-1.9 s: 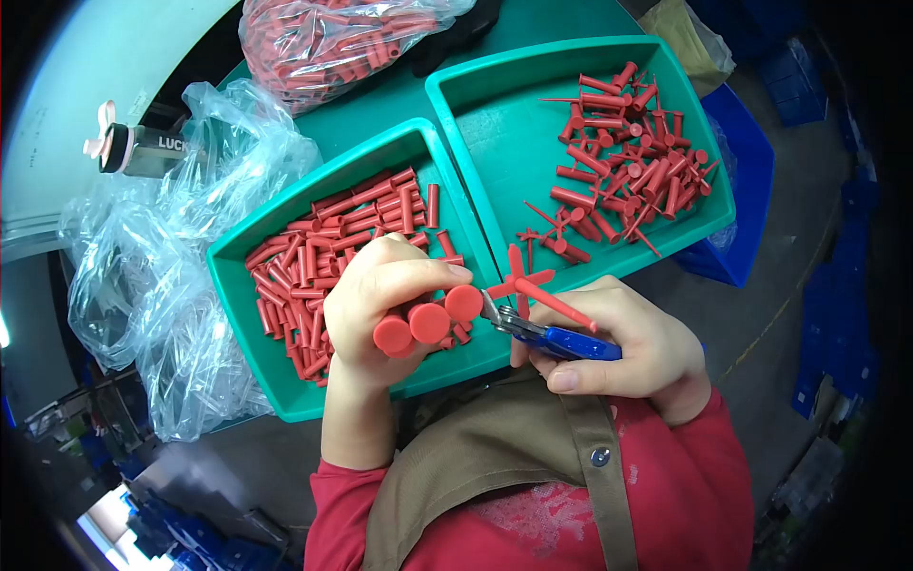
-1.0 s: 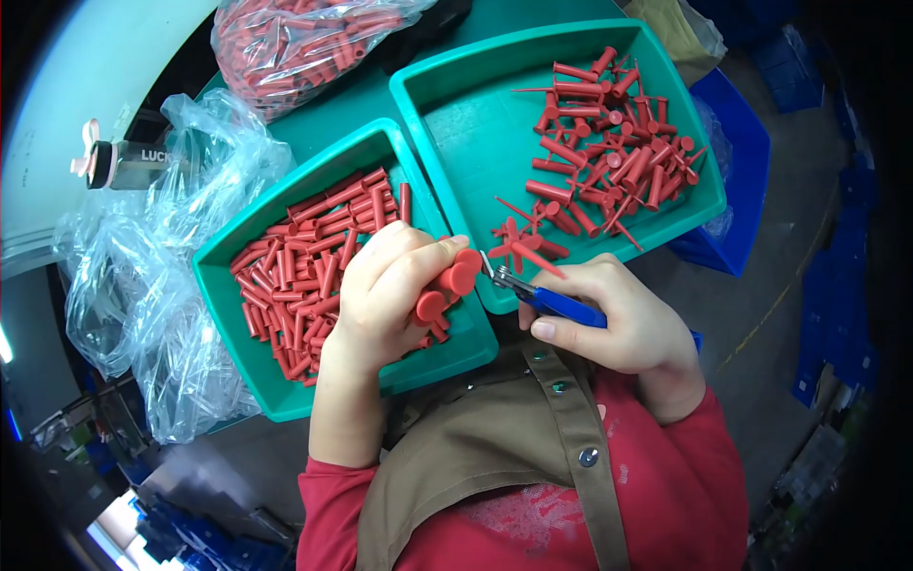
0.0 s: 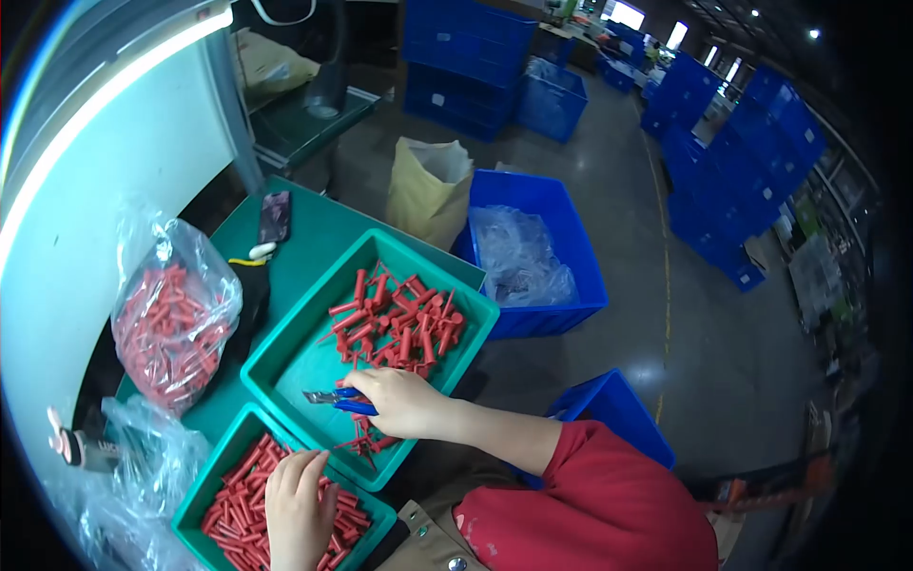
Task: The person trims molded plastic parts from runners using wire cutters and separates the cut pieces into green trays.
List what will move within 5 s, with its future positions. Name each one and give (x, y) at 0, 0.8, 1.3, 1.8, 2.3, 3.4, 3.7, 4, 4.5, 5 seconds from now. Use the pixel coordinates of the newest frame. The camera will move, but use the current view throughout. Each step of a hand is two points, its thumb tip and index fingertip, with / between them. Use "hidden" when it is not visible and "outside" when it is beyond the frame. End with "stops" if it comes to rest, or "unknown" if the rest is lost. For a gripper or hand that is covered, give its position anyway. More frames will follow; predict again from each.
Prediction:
blue-handled wire cutters: (342, 398) (322, 391) (381, 500) (337, 497) (337, 490) (351, 514) stops
red plastic runner with tubes: (355, 438) (314, 478) (317, 457) (316, 475) (322, 466) (331, 500) (332, 498) (323, 498) stops
left hand: (333, 498)/(329, 463) (303, 494)/(294, 482) (279, 486)/(261, 473) (281, 496)/(264, 481) (288, 492)/(271, 475) (299, 522)/(290, 504) (309, 520)/(291, 501) (307, 533)/(275, 499) (306, 531)/(281, 506) (312, 526)/(285, 505)
right hand: (369, 408)/(354, 386) (319, 436)/(304, 410) (409, 531)/(375, 531) (358, 526)/(348, 524) (350, 520)/(348, 516) (368, 540)/(344, 524) (363, 537)/(346, 519) stops

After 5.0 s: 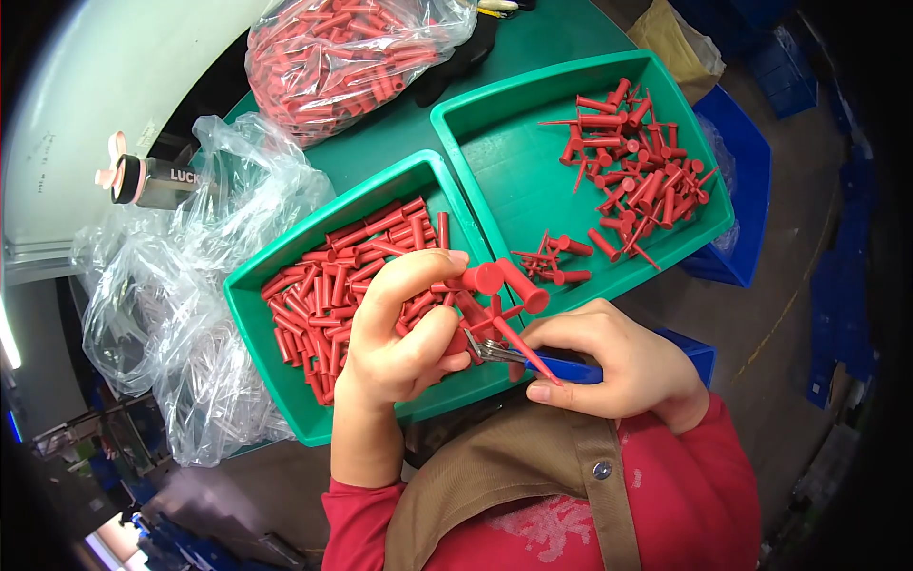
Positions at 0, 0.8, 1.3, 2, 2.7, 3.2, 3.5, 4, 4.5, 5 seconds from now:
blue-handled wire cutters: (531, 361) (529, 315) (514, 313) (545, 279) (523, 376) (524, 377) (521, 379) (516, 374) (520, 369) (530, 346)
red plastic runner with tubes: (495, 318) (503, 271) (473, 279) (440, 286) (467, 345) (471, 351) (471, 355) (472, 349) (478, 339) (477, 289)
left hand: (484, 371)/(450, 318) (468, 347)/(472, 283) (463, 355)/(462, 284) (442, 322)/(417, 318) (444, 373)/(427, 351) (448, 385)/(429, 361) (448, 391)/(428, 366) (452, 393)/(425, 362) (453, 375)/(434, 353) (454, 352)/(443, 329)
right hand: (533, 403)/(518, 368) (545, 323)/(537, 268) (534, 315)/(519, 262) (524, 295)/(529, 264) (527, 416)/(504, 384) (531, 418)/(509, 381) (531, 419)/(510, 386) (522, 410)/(506, 383) (525, 410)/(508, 380) (534, 374)/(528, 358)

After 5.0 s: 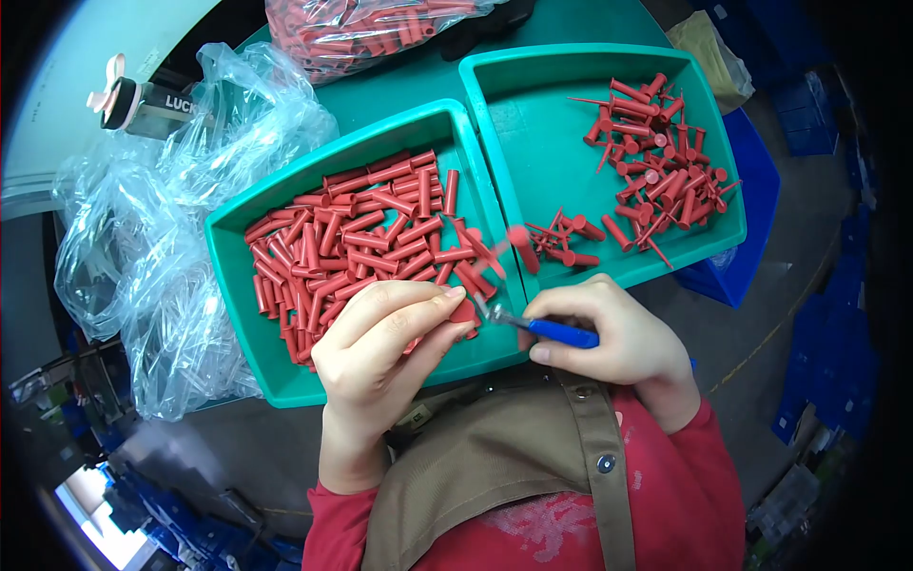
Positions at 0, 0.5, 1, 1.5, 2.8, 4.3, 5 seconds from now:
blue-handled wire cutters: (536, 327) (539, 323) (541, 319) (523, 344) (521, 345) (554, 284) (517, 296)
red plastic runner with tubes: (488, 256) (446, 248) (455, 251) (473, 300) (480, 300) (428, 241) hidden
left hand: (455, 322)/(450, 294) (367, 291)/(366, 254) (428, 276)/(422, 249) (444, 329)/(444, 299) (448, 340)/(439, 309) (409, 304)/(403, 281) (419, 270)/(404, 268)

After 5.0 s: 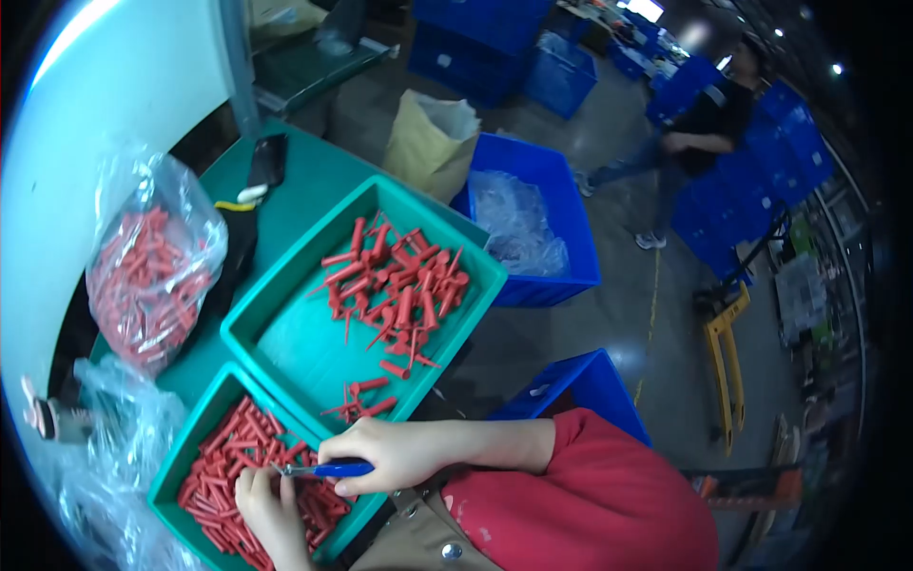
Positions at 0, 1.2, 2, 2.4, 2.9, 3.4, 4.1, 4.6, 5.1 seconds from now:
blue-handled wire cutters: (325, 470) (351, 482) (347, 473) (367, 450) (373, 442) (382, 363) (374, 377) (366, 376) (386, 386)
red plastic runner with tubes: hidden (283, 470) (291, 464) (314, 438) (323, 425) hidden hidden hidden hidden
red plastic runner with tubes: hidden hidden hidden hidden hidden hidden (340, 373) (328, 402) (340, 397)
left hand: (284, 479)/(274, 482) (279, 495)/(253, 484) (289, 489)/(265, 477) (309, 467)/(283, 445) (314, 455)/(295, 434) (281, 461)/(261, 443) (328, 438)/(301, 414) (312, 438)/(294, 422) (323, 437)/(307, 423)
right hand: (343, 493)/(334, 475) (366, 512)/(345, 491) (358, 503)/(343, 481) (380, 480)/(369, 468) (383, 472)/(374, 459) (383, 401)/(374, 382) (345, 401)/(339, 382) (349, 411)/(332, 383) (345, 397)/(335, 382)

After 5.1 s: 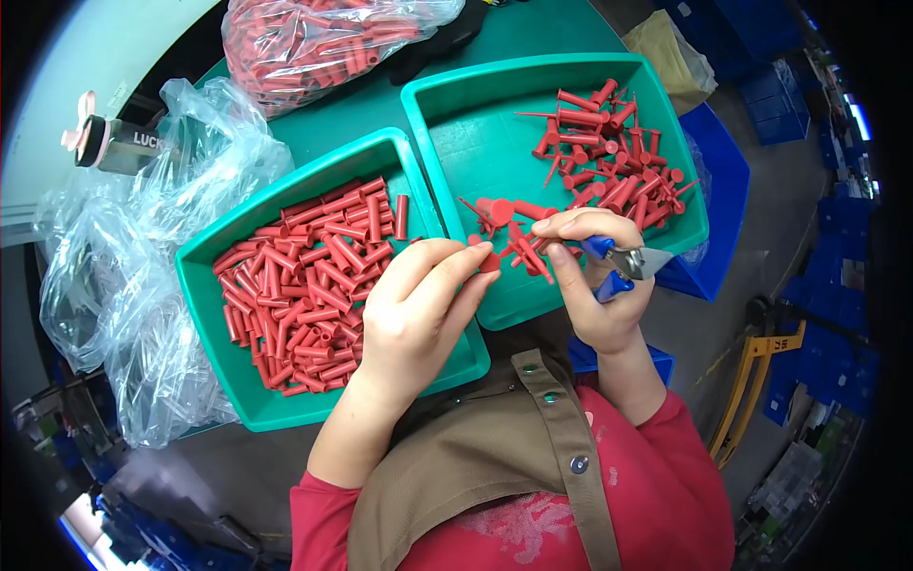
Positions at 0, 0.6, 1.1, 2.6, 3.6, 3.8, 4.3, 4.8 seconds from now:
blue-handled wire cutters: (619, 266) (543, 304) (534, 308) (533, 315) (581, 221) (527, 203) (533, 345) (539, 322)
red plastic runner with tubes: (519, 240) (497, 238) (502, 251) (505, 261) (515, 217) (513, 220) (503, 238) (513, 266)
left hand: (483, 276)/(486, 249) (463, 270)/(459, 236) (463, 279)/(463, 245) (470, 297)/(464, 263) (395, 261)/(406, 226) (426, 258)/(432, 225) (464, 286)/(465, 253) (446, 279)/(456, 252)
right hand: (549, 245)/(567, 223) (544, 350)/(524, 320) (533, 350)/(516, 324) (530, 357)/(514, 330) (556, 252)/(560, 207) (532, 231)/(525, 195) (505, 343)/(487, 307) (545, 377)/(510, 344)

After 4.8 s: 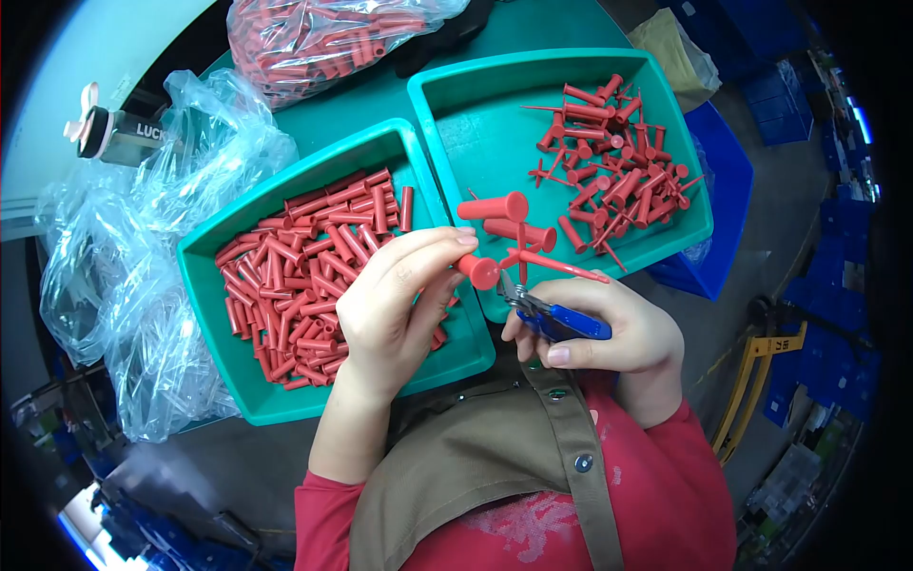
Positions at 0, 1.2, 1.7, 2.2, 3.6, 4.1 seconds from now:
blue-handled wire cutters: (546, 313) (535, 311) (534, 306) (528, 343) (526, 332) (519, 332)
red plastic runner with tubes: (521, 256) (509, 262) (511, 262) (496, 305) (493, 274) (490, 277)
left hand: (453, 269)/(464, 240) (476, 292)/(470, 254) (477, 284)/(467, 251) (444, 363)/(461, 303) (453, 370)/(450, 320) (468, 319)/(434, 266)
right hand: (552, 368)/(516, 335) (532, 352)/(512, 323) (531, 339)/(520, 314) (526, 381)/(511, 357) (522, 375)/(508, 364) (514, 376)/(507, 349)

